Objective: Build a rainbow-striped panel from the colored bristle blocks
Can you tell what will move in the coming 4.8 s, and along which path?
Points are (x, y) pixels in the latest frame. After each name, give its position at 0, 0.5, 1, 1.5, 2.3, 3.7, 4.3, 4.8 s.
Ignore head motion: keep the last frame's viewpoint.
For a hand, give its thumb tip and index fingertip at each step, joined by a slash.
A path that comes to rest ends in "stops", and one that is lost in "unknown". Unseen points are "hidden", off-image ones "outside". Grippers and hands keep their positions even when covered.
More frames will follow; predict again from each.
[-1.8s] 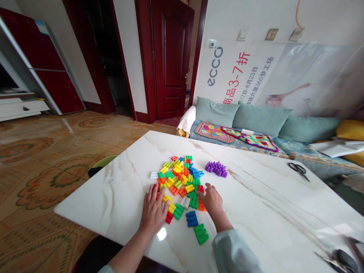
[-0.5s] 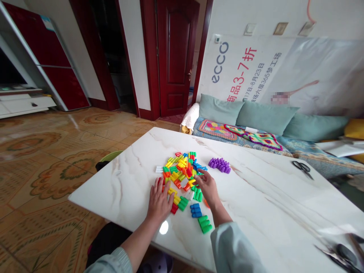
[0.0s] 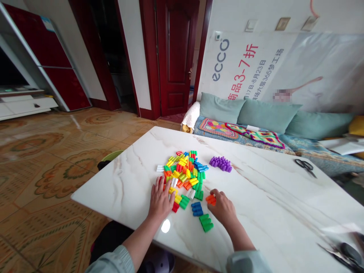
orange three-prong block: (211, 199) (222, 196) (217, 175) (214, 170) (215, 166) stops
right hand: (212, 203)/(211, 195) (220, 197)/(219, 195) (220, 178)/(216, 174) (213, 181)/(208, 176) (211, 179)/(209, 175) (197, 192)/(196, 179) (200, 185)/(196, 182) (192, 186)/(186, 187)

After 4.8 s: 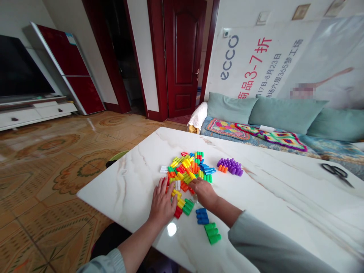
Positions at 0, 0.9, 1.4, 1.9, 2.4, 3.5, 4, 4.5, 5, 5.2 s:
orange three-prong block: (192, 190) (226, 176) (231, 177) (230, 172) stops
left hand: (173, 195)/(174, 182) (173, 195)/(174, 182) (173, 195)/(174, 182) (173, 195)/(174, 182) (173, 194)/(174, 181) (183, 181)/(185, 177) (185, 179)/(186, 177) stops
right hand: (196, 189)/(190, 190) (228, 177)/(225, 178) (233, 186)/(232, 189) (229, 185)/(228, 179) (223, 192)/(224, 181) (222, 195)/(223, 184) stops

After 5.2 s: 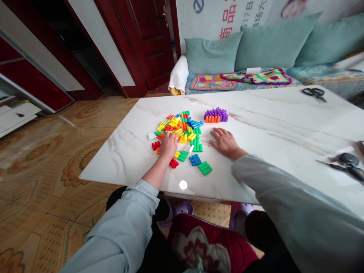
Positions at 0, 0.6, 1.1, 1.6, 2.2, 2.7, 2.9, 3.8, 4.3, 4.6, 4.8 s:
orange three-prong block: hidden (196, 125) (201, 130) (205, 127) (225, 123) stops
lime green block: hidden (206, 124) (210, 131) (204, 148) stops
left hand: (176, 139)/(176, 137) (199, 122)/(197, 124) (203, 127)/(202, 126) (204, 124)/(203, 123) (212, 136)/(213, 133) (211, 136)/(212, 134) (210, 135)/(211, 134) (200, 128)/(200, 132) (184, 131)/(184, 125) (186, 130)/(187, 125) (187, 131)/(187, 125)
right hand: (210, 142)/(212, 133) (210, 143)/(209, 134) (207, 129)/(207, 129) (207, 128)/(209, 126) (231, 123)/(230, 120) (224, 127)/(222, 124) (220, 127)/(216, 125) (211, 136)/(207, 138) (213, 144)/(210, 141) stops

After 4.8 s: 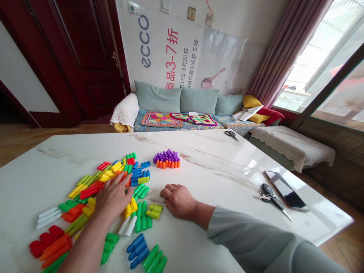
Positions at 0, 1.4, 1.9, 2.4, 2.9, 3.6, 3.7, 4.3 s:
orange three-prong block: hidden (141, 199) (133, 192) (150, 189) (156, 176) (158, 190) (159, 185) (152, 168)
orange three-prong block: hidden (150, 189) (143, 183) (143, 190) (125, 179) (129, 183) stops
orange three-prong block: hidden (142, 184) (133, 178) (143, 185) (122, 189) (125, 188) stops
small green block: hidden (157, 174) (165, 195) (175, 221) stops
left hand: (129, 186)/(130, 175) (141, 179)/(149, 178) (134, 174)/(137, 174) (151, 184)/(153, 183) (117, 172)/(121, 171) (141, 182)/(138, 177) stops
right hand: (165, 201)/(162, 198) (158, 176)/(157, 167) (166, 188)/(165, 187) (153, 192)/(155, 189) (160, 177)/(165, 176) (159, 188)/(168, 186) (163, 183)/(166, 180) (162, 182)/(167, 185)

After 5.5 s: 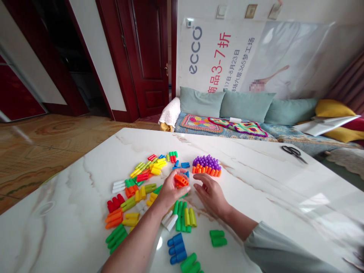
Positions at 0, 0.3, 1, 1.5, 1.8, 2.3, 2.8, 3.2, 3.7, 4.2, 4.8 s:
orange three-prong block: (182, 180) (189, 186) (209, 183) (208, 178) (206, 175) stops
orange three-prong block: (179, 184) (184, 189) (180, 187) (179, 185) (184, 183) (188, 181) (195, 191) (220, 181) (217, 179) (215, 176) (215, 176)
left hand: (192, 186)/(187, 172) (189, 190)/(196, 179) (189, 186)/(192, 181) (190, 182)/(192, 181) (187, 185)/(191, 177) (190, 180)/(187, 178) (198, 192)/(190, 181) (197, 191)/(193, 185) (197, 190)/(194, 186) (197, 192)/(196, 190) (148, 178)/(152, 169)
right hand: (196, 184)/(193, 179) (191, 192)/(192, 186) (212, 186)/(212, 184) (209, 191)/(205, 184) (208, 191)/(205, 180) (207, 189)/(206, 177) (193, 196)/(197, 192) (219, 181)/(221, 182) (218, 187)/(217, 186) (215, 188)/(214, 189) (215, 188)/(214, 189)

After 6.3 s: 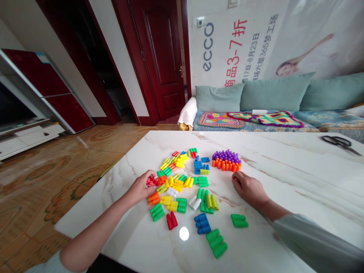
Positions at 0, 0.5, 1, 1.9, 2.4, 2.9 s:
red block: (152, 181) (184, 179) (190, 196) stops
orange pronged block: (172, 166) (172, 166) (172, 164) (178, 170) (187, 175) (207, 176)
left hand: (154, 186)/(156, 179) (183, 190)/(189, 173) (172, 171)/(175, 164) (184, 168)/(182, 166) (192, 164)/(189, 169) (188, 164)/(188, 158)

